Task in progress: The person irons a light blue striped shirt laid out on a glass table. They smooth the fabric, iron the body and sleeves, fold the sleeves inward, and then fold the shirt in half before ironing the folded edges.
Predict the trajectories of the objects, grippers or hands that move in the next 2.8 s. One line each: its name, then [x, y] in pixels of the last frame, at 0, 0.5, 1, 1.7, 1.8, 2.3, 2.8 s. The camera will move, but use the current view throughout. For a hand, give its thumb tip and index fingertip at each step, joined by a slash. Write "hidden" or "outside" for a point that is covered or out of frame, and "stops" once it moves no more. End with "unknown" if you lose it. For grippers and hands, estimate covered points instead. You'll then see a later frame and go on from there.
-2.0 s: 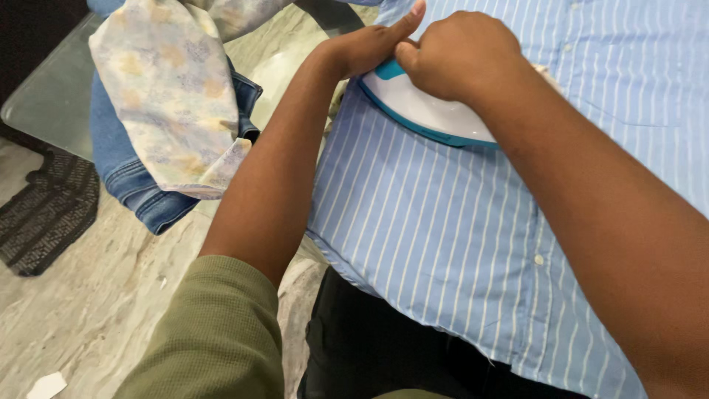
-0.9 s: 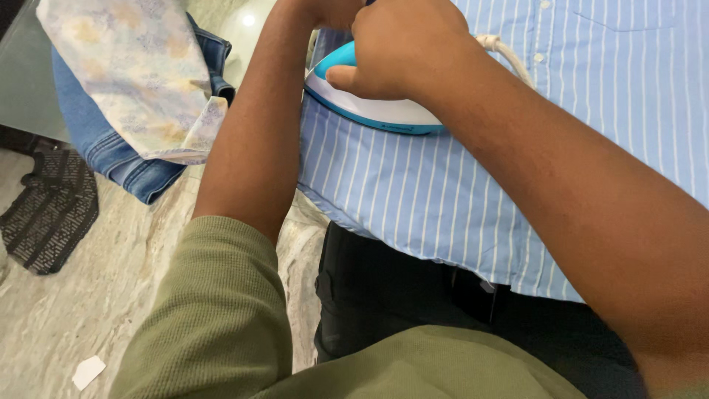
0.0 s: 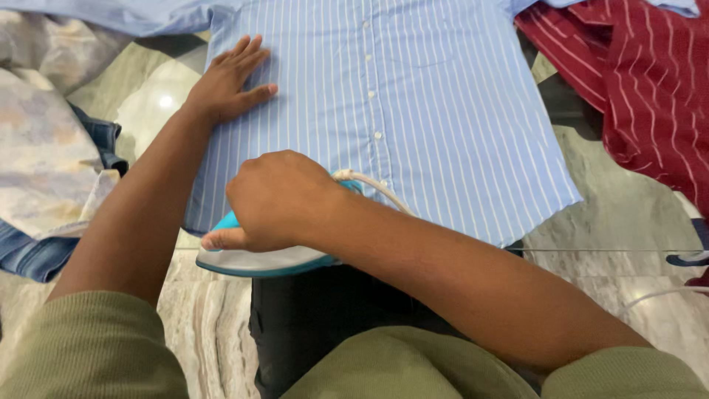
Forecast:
white and turquoise iron: [279, 238] [331, 110] [328, 121] [330, 134] [326, 143] [324, 218] [360, 309]
left hand: [273, 91]/[263, 51] [276, 88]/[268, 54] [325, 79]/[328, 61] [324, 83]/[332, 50] [326, 86]/[333, 46] [340, 89]/[331, 46] [345, 80]/[337, 48]
right hand: [213, 237]/[260, 207] [288, 71]/[313, 81] [290, 77]/[312, 85] [291, 101]/[322, 105] [288, 112]/[319, 120] [281, 196]/[319, 203] [321, 342]/[359, 322]

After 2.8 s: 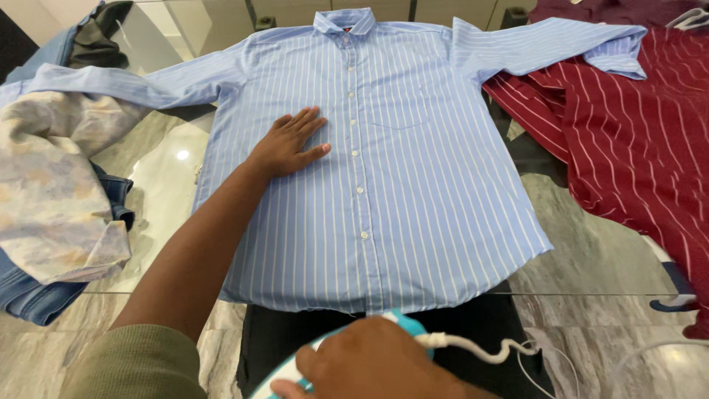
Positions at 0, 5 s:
left hand: [327, 145]/[322, 118] [309, 66]/[310, 63]

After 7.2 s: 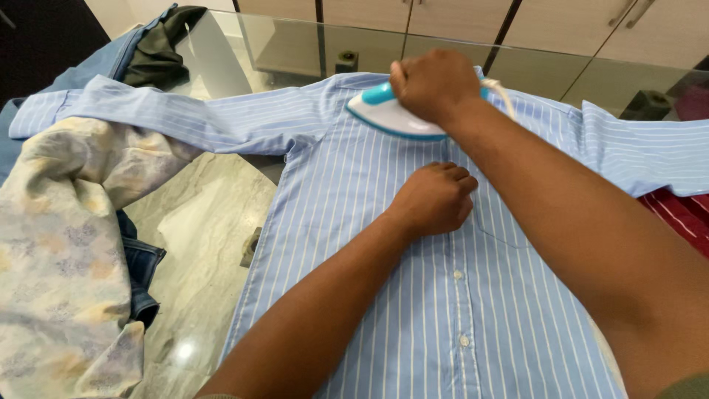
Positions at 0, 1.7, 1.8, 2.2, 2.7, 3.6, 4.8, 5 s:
white and turquoise iron: [415, 111] hidden [557, 139] [654, 294] [570, 275] [578, 282] [660, 344] [685, 354]
left hand: [464, 200]/[469, 191] [468, 192]/[466, 153] [462, 189]/[464, 150] [475, 200]/[483, 160] [487, 210]/[488, 190] [509, 257]/[498, 218] [572, 287]/[555, 259] [573, 294]/[553, 265]

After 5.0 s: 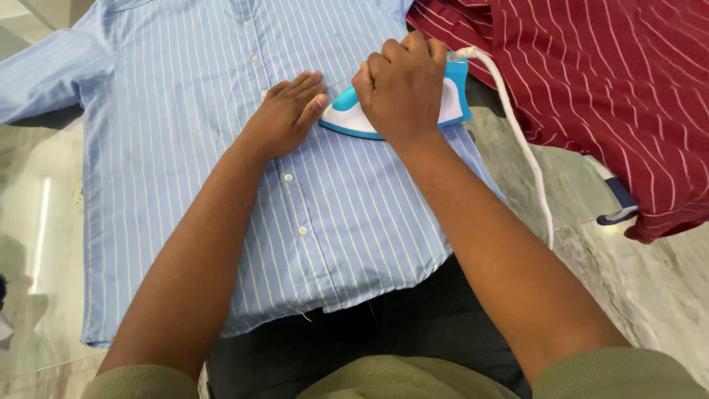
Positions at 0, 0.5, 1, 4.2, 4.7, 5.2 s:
white and turquoise iron: [393, 105] [399, 109] [417, 138] [338, 235] [357, 268] [343, 156]
left hand: [322, 99]/[324, 87] [329, 111]/[316, 78] [333, 110]/[318, 78] [319, 106]/[307, 88] [311, 93]/[297, 75] [231, 56]/[266, 57]
right hand: [365, 65]/[377, 73] [359, 76]/[374, 72] [386, 112]/[405, 114] [290, 210]/[324, 221] [298, 252]/[346, 262] [280, 91]/[338, 116]

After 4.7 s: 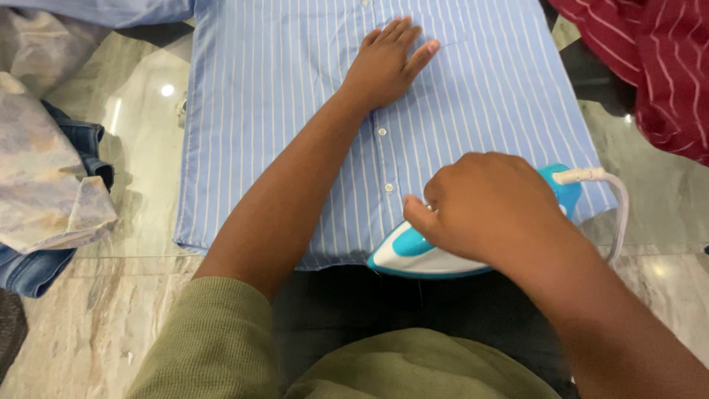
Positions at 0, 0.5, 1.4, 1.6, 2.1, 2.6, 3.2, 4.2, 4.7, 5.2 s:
white and turquoise iron: [471, 235] [473, 117] [461, 121] [462, 120] [488, 116] [488, 116] [488, 116] [487, 126] [487, 124] [574, 141]
left hand: [432, 49]/[415, 29] outside/[391, 3] [399, 3]/[406, 20] [402, 7]/[411, 19] outside/[405, 12] [406, 3]/[399, 50] [415, 8]/outside [446, 27]/[443, 32] [449, 40]/[443, 24] [461, 85]/[446, 48]
right hand: [412, 205]/[457, 228] [423, 34]/[471, 74] [423, 91]/[448, 81] [429, 91]/[454, 81] [429, 138]/[442, 148] [581, 214]/[605, 245] [630, 29]/[578, 24] [444, 85]/[454, 54] [458, 78]/[462, 54] [557, 112]/[551, 66]

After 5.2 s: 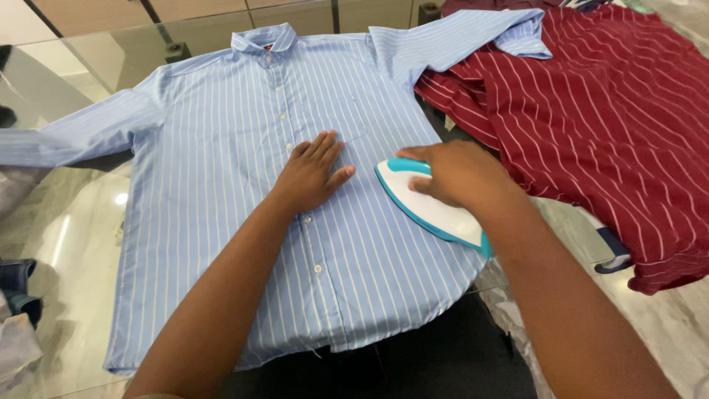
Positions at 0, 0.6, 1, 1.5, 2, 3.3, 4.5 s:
white and turquoise iron: [438, 205] [622, 113] [629, 112] [548, 145] stops
light blue striped shirt: [301, 186] [301, 186] [301, 186] [301, 186] [301, 186] [272, 183] [296, 210]
left hand: [349, 173]/[336, 145] [347, 175]/[336, 149] [348, 173]/[336, 149] [238, 113]/[222, 106] [109, 108]/[111, 116] [61, 44]/[65, 35] [158, 163]/[135, 134]
right hand: [414, 187]/[404, 154] [617, 123]/[653, 117] [598, 128]/[676, 130] [373, 80]/[375, 78] [381, 100]/[377, 104] [371, 96]/[367, 103] [375, 156]/[387, 131]

